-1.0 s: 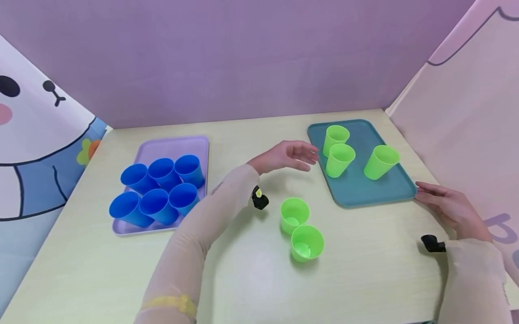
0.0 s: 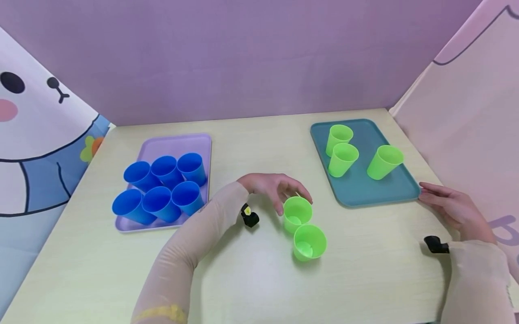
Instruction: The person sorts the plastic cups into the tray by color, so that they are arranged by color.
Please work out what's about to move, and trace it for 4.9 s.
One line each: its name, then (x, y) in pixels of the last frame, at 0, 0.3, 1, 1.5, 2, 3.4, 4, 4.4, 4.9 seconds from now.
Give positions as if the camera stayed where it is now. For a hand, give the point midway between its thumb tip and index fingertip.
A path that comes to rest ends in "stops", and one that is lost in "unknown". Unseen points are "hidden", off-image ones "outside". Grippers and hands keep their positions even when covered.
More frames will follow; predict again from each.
green plastic cup: (343, 158) (343, 158) (343, 158) (343, 158) (343, 158) (343, 158) (347, 146) (349, 144) (351, 141)
green plastic cup: (297, 214) (297, 214) (298, 213) (300, 203) (315, 183) (347, 175) (347, 169) (345, 166) (344, 163)
left hand: (296, 209) (294, 212) (295, 211) (299, 200) (314, 179) (345, 169) (345, 164) (344, 162) (343, 160)

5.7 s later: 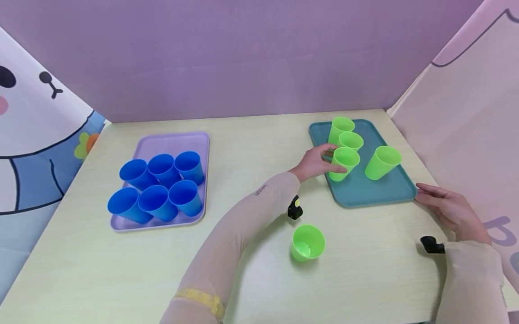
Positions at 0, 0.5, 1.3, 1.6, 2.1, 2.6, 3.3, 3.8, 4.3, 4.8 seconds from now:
green plastic cup: (308, 243) (308, 243) (308, 243) (308, 243) (308, 243) (308, 243) (309, 242) (317, 230) (332, 210) (343, 195)
left hand: (342, 160) (332, 155) (320, 187) (317, 206) (308, 231) (305, 239) (307, 239) (316, 224) (329, 205) (339, 190)

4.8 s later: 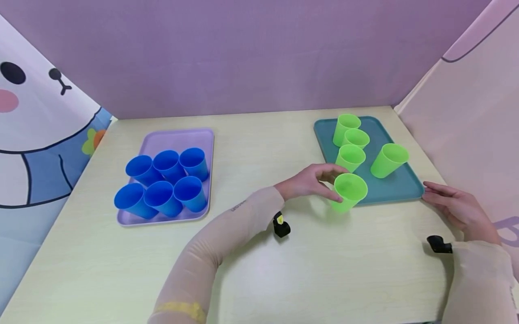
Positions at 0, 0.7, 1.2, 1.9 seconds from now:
green plastic cup: (348, 193) (358, 184) (362, 184) (363, 184)
left hand: (344, 188) (356, 180) (361, 180) (363, 181)

